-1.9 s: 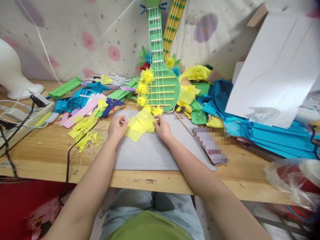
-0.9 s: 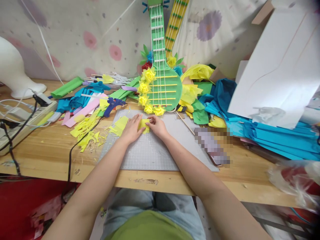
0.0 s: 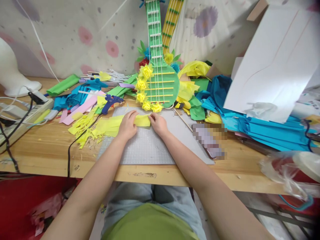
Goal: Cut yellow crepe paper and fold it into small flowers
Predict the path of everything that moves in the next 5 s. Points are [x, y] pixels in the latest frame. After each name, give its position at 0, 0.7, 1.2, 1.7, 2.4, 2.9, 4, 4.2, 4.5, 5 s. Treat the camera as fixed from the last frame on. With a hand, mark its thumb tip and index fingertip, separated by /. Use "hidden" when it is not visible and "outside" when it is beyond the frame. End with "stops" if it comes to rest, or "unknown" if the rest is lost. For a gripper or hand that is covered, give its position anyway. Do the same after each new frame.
folded yellow crepe paper strip: [142, 121] [152, 114] [147, 124] [148, 119] [153, 118] [151, 119] [151, 123] stops
left hand: [133, 124]/[139, 113] [141, 124]/[137, 109] [142, 123]/[139, 116] [142, 121]/[136, 114] [138, 122]/[134, 114] [133, 122]/[131, 115] [153, 131]/[153, 122] [150, 125]/[152, 119] [142, 115]/[143, 110] [133, 93]/[131, 92]
right hand: [149, 117]/[149, 118] [162, 110]/[161, 114] [155, 118]/[156, 118] [157, 117]/[154, 118] [171, 111]/[169, 112] [169, 114]/[166, 115] [168, 119]/[168, 117] [168, 120]/[167, 117] [177, 116]/[175, 114] [173, 94]/[174, 94]

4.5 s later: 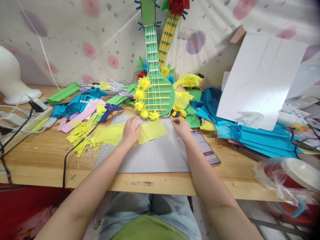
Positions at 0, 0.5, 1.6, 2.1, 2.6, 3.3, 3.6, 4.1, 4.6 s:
green paper guitar with yellow flowers: [155, 89] [155, 88] [145, 86] [144, 87] [144, 89] [146, 90] [146, 90] stops
left hand: [140, 123]/[141, 118] [132, 102]/[130, 101] [139, 127]/[142, 122] [119, 118]/[115, 115] [128, 115]/[125, 111] [127, 115]/[124, 110] [129, 115]/[127, 113] [129, 116]/[128, 112] [129, 117]/[130, 115]
right hand: [173, 124]/[172, 122] [170, 103]/[171, 103] [158, 102]/[159, 102] [159, 101]/[159, 103] [158, 102]/[159, 104] [159, 104]/[159, 105] [159, 105]/[160, 106] [159, 106]/[160, 107] [158, 107]/[159, 109]

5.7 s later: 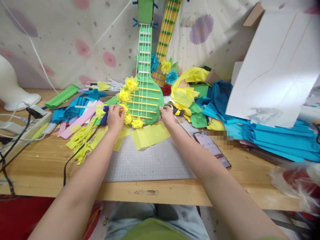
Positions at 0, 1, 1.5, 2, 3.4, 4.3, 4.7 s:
green paper guitar with yellow flowers: [143, 93] [145, 92] [142, 91] [140, 88] [147, 87] stops
white-handled scissors: hidden hidden hidden hidden [166, 106] [174, 125] [162, 123]
left hand: [123, 111]/[124, 109] [126, 97]/[126, 94] [136, 126]/[137, 125] [137, 121]/[138, 123] [129, 124]/[132, 120] [142, 136]/[138, 129] [141, 135]/[142, 130]
right hand: [159, 106]/[161, 108] [160, 106]/[161, 108] [159, 105]/[160, 107] [158, 104]/[159, 105] [168, 109]/[166, 106] [179, 130]/[184, 131] [163, 129]/[167, 128]

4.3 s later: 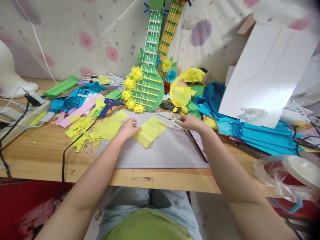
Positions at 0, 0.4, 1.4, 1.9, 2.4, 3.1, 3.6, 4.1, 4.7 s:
folded yellow crepe paper strip: [150, 131] [148, 132] [152, 130] [156, 126] [156, 124] [157, 119] [155, 122] [154, 125] [156, 134]
small yellow crepe paper piece: [118, 117] [118, 117] [118, 117] [123, 117] [123, 115] [141, 115] [143, 117] [139, 120] hidden
white-handled scissors: [171, 119] [160, 117] [174, 116] [177, 116] [178, 117] [183, 118] [181, 119] [174, 120] [165, 120]
left hand: [141, 129]/[137, 123] [140, 127]/[140, 123] [147, 125]/[141, 121] [125, 115]/[125, 111] [122, 116]/[120, 111] [144, 118]/[143, 115] [141, 116]/[149, 115] [148, 124]/[145, 122] [151, 130]/[152, 129]
right hand: [176, 124]/[180, 125] [161, 123]/[165, 123] [160, 122]/[167, 122] [166, 121]/[172, 120] [166, 121]/[172, 121] [170, 118]/[174, 119] [168, 120]/[174, 121] unknown

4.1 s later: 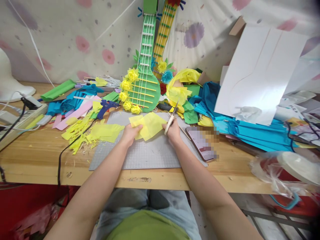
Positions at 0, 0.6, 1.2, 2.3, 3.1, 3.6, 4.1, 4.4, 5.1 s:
folded yellow crepe paper strip: [150, 125] [153, 135] [150, 129] [152, 130] [152, 130] [152, 131] [152, 131] [151, 132] [129, 115]
white-handled scissors: [171, 120] [162, 121] [162, 116] [161, 114] [163, 113] [162, 113] [162, 113] [160, 114] [160, 127]
left hand: [145, 125]/[142, 123] [148, 130]/[149, 129] [149, 128]/[149, 126] [148, 129]/[147, 126] [148, 129]/[148, 128] [147, 129]/[148, 127] [147, 129]/[148, 127] [150, 130]/[149, 129] [128, 118]/[125, 114]

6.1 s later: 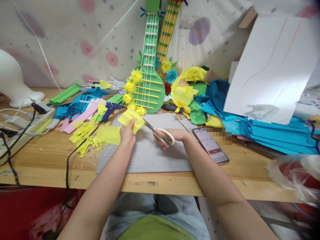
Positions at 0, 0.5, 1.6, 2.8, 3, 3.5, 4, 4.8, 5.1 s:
folded yellow crepe paper strip: [131, 120] [132, 121] [132, 121] [139, 124] [139, 124] [142, 124] stops
left hand: [134, 119]/[131, 116] [134, 121]/[131, 118] [134, 120]/[131, 118] [142, 122]/[139, 120] [142, 122]/[139, 120] [145, 123]/[142, 121] stops
right hand: [154, 130]/[156, 142] [151, 132]/[155, 141] [153, 133]/[161, 141] [154, 131]/[158, 137] stops

